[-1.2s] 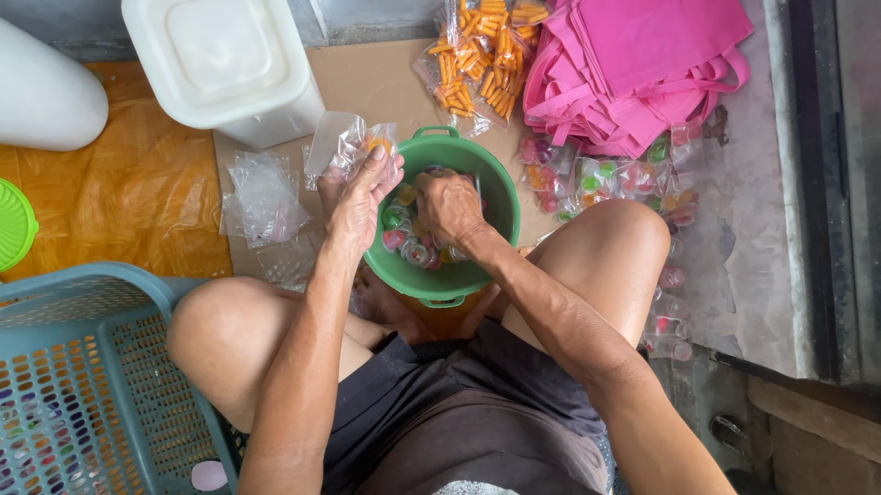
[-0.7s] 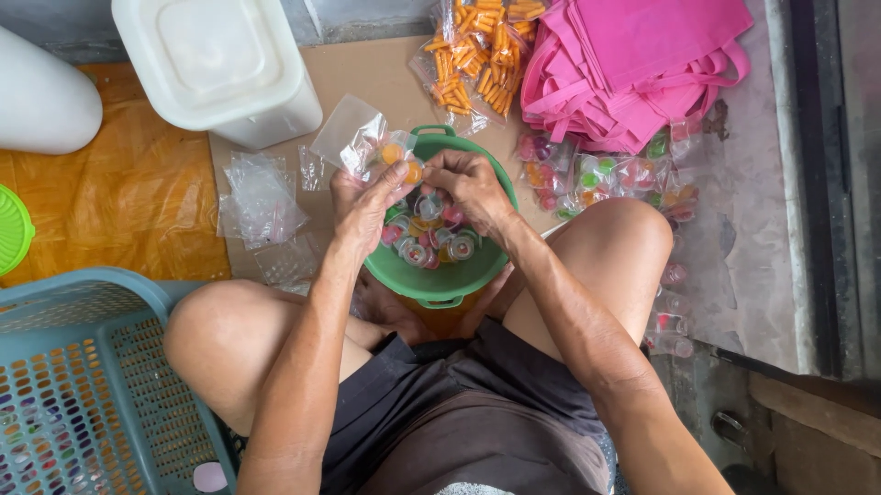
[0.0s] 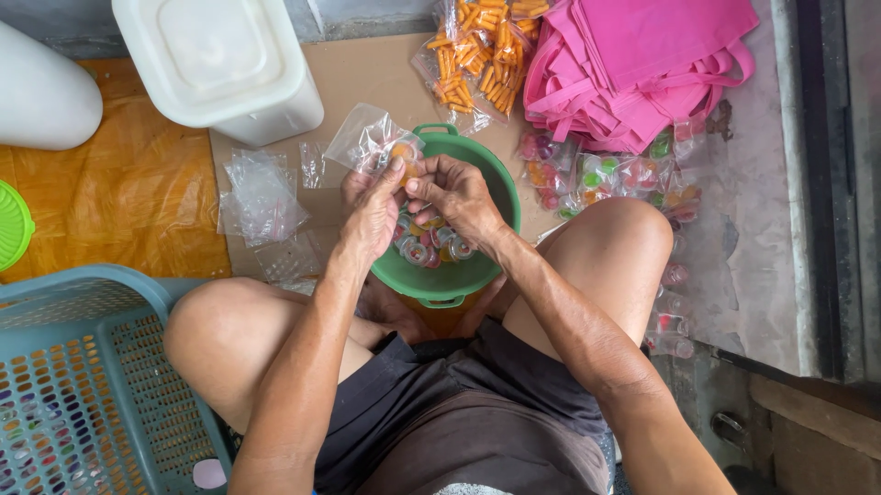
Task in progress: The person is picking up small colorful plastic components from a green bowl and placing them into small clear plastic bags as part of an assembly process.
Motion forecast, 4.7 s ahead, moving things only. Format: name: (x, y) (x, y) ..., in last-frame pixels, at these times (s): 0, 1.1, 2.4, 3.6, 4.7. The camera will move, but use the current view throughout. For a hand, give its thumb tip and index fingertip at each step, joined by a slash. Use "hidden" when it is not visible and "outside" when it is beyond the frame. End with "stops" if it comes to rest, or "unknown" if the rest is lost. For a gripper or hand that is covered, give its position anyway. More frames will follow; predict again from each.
small clear plastic bag with orange jelly cup: (374, 146) (377, 150) (378, 155) (379, 165) (383, 169)
orange jelly cup: (410, 169) (413, 162) (406, 167) (398, 184) (397, 184)
left hand: (403, 162)/(406, 159) (380, 160)/(388, 151) (401, 163)/(373, 128) (401, 167)/(374, 145) (399, 162)/(383, 143)
right hand: (405, 183)/(411, 174) (410, 177)/(426, 141) (423, 173)/(411, 150) (428, 170)/(421, 183) (419, 175)/(439, 165)

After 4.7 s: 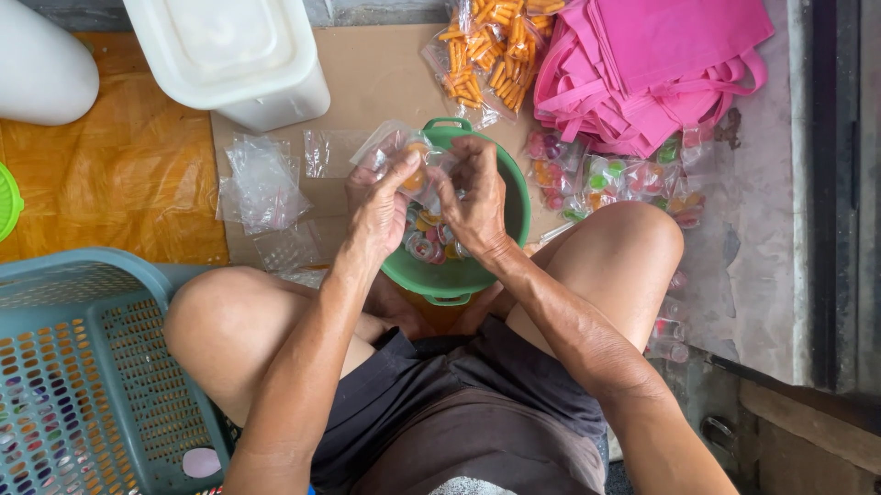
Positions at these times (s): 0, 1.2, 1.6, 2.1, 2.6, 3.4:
small clear plastic bag with orange jelly cup: (398, 161) (399, 157) (405, 152) (395, 156) (382, 151) (374, 154)
orange jelly cup: (412, 177) (414, 183) (404, 170) (386, 164) (369, 158) (361, 168)
left hand: (415, 155)/(398, 135) (411, 154)/(404, 146) (431, 159)/(413, 138) (422, 157)/(407, 141) (410, 149)/(376, 130) (401, 149)/(379, 142)
right hand: (435, 170)/(456, 160) (427, 169)/(434, 155) (425, 174)/(439, 179) (422, 184)/(430, 188) (428, 236)/(423, 231) (448, 184)/(436, 182)

